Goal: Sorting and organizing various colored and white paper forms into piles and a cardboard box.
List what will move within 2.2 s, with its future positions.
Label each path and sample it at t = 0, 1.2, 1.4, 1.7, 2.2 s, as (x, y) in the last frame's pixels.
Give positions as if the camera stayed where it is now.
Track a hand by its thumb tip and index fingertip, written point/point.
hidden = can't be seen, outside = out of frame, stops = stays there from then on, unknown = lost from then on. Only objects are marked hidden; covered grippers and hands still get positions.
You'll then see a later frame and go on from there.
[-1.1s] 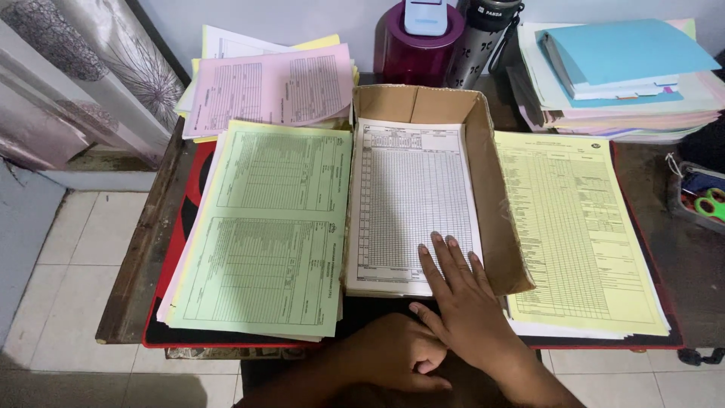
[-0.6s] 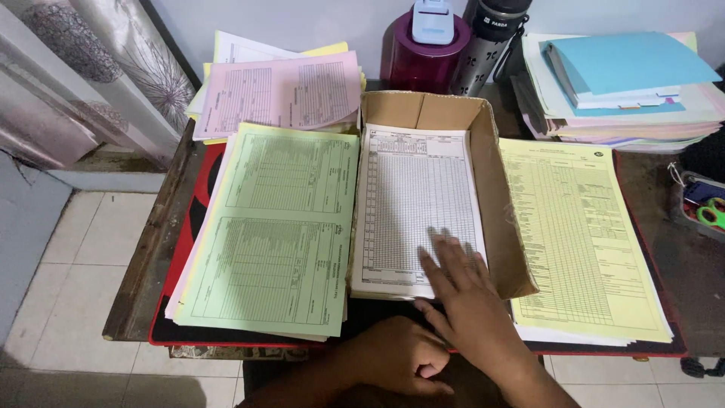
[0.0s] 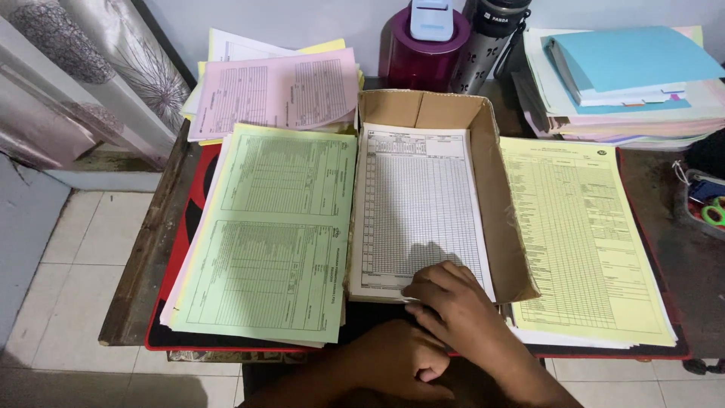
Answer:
left hand: (452, 400)/(419, 379) (450, 398)/(418, 379) (452, 399)/(417, 379) (449, 399)/(418, 378) (416, 405)/(411, 400)
right hand: (407, 304)/(405, 293) (405, 305)/(403, 289) (404, 305)/(402, 290) (404, 304)/(403, 289) (417, 331)/(408, 310)

